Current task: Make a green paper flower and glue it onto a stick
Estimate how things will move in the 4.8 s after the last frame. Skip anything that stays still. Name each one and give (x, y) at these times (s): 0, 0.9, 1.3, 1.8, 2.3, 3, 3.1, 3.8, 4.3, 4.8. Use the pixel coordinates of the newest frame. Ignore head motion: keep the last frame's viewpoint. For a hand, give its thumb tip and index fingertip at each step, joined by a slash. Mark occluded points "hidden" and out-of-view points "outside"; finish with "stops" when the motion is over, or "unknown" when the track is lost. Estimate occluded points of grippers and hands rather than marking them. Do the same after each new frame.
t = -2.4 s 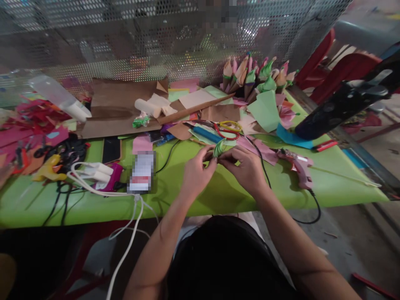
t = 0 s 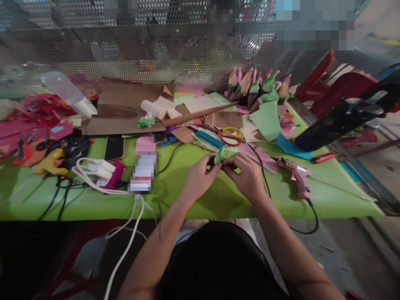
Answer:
green paper flower: (221, 155) (219, 155) (218, 156) (218, 155) (213, 155) (212, 154) (212, 153) (190, 148) stops
left hand: (221, 164)/(220, 157) (220, 163)/(219, 158) (220, 165)/(218, 159) (220, 164)/(218, 160) (217, 162)/(214, 160) (216, 162)/(214, 160) (216, 162)/(214, 160) (195, 154)/(193, 154) stops
right hand: (224, 165)/(222, 168) (222, 165)/(220, 168) (224, 165)/(219, 168) (222, 165)/(220, 166) (228, 167)/(225, 168) (227, 165)/(220, 165) (226, 166)/(218, 165) (224, 154)/(219, 154) (228, 159)/(228, 148) (229, 146)/(226, 146)

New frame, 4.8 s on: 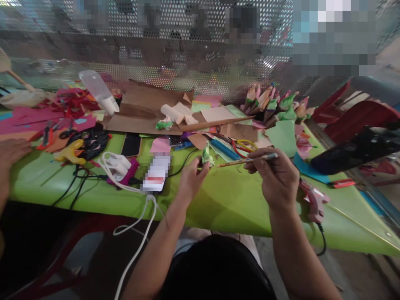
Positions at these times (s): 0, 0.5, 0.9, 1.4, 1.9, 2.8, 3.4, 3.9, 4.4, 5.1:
thin gold pen: (245, 161) (240, 160) (238, 160) (238, 161) (238, 160) (239, 160) (236, 160) stops
right hand: (254, 158)/(249, 157) (245, 158)/(242, 157) (242, 159)/(239, 158) (241, 159)/(238, 158) (242, 160)/(240, 158) (242, 160)/(239, 158) (239, 160)/(235, 159) (230, 160)/(227, 161) (232, 157)/(229, 159) (235, 160)/(231, 159)

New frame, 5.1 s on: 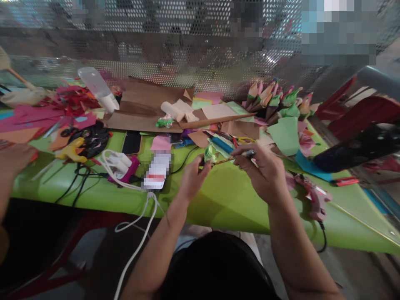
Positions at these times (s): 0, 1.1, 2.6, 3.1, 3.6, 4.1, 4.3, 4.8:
thin gold pen: (234, 157) (236, 159) (224, 162) stops
right hand: (236, 157)/(232, 157) (239, 158)/(236, 157) (219, 162)/(215, 164) (219, 163)/(215, 165) (219, 163)/(216, 166) stops

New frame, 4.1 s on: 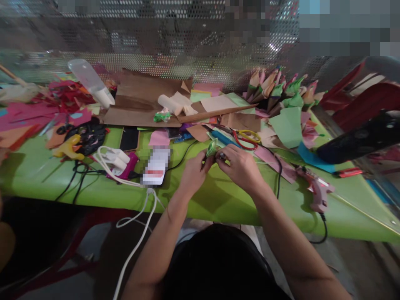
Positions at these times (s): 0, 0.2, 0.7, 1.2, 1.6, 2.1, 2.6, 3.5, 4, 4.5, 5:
thin gold pen: (222, 157) (222, 156) (222, 157) (222, 156) (223, 158) (228, 165) (246, 155) (238, 165) stops
pink hot glue gun: (317, 186) (317, 186) (317, 186) (317, 186) (317, 186) (317, 186) (317, 186) (317, 186) (318, 186) (345, 187) (263, 176)
right hand: (220, 158)/(218, 162) (220, 158)/(218, 161) (221, 159)/(218, 161) (220, 159)/(217, 162) (220, 159)/(217, 162) (224, 166)/(216, 165) (238, 154)/(232, 152) (314, 182)/(316, 179) (309, 193)/(321, 182) (322, 190)/(320, 190) (253, 185)/(247, 184)

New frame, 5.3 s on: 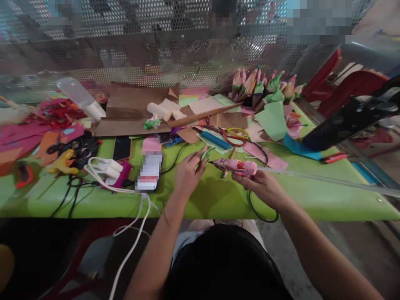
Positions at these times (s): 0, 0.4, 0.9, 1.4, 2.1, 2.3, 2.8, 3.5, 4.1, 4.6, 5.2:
pink hot glue gun: (239, 167) (236, 166) (236, 164) (237, 163) (233, 166) (235, 164) (238, 163) (264, 161) (294, 173) stops
left hand: (205, 160)/(208, 150) (205, 160)/(209, 150) (205, 161)/(209, 151) (205, 161)/(210, 151) (206, 161)/(210, 152) (206, 161)/(210, 152) (205, 161)/(209, 152) (205, 160)/(208, 159) (207, 160)/(207, 164) (207, 161)/(209, 161) (208, 161)/(209, 166)
right hand: (232, 176)/(232, 181) (228, 173)/(242, 185) (229, 171)/(237, 180) (230, 171)/(230, 176) (227, 174)/(231, 182) (228, 173)/(239, 184) (231, 170)/(240, 181) (253, 168)/(255, 177) (306, 166)/(309, 171) (220, 162)/(214, 162) (219, 163)/(214, 162)

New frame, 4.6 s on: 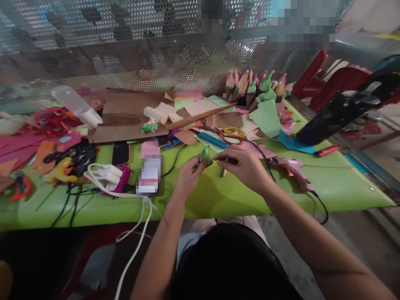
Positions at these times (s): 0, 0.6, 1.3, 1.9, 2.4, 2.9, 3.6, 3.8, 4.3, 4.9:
left hand: (206, 161)/(208, 162) (206, 161)/(209, 166) (209, 161)/(211, 167) (211, 163)/(214, 155) (209, 165)/(213, 153) (209, 162)/(212, 152) (212, 170)/(212, 155) (210, 168)/(213, 161) stops
right hand: (218, 161)/(213, 162) (217, 162)/(213, 162) (215, 163)/(213, 166) (216, 164)/(217, 169) (215, 165)/(214, 169) (215, 164)/(214, 167) (216, 162)/(215, 166) (215, 162)/(216, 166) (214, 164)/(216, 167) (214, 164)/(222, 167)

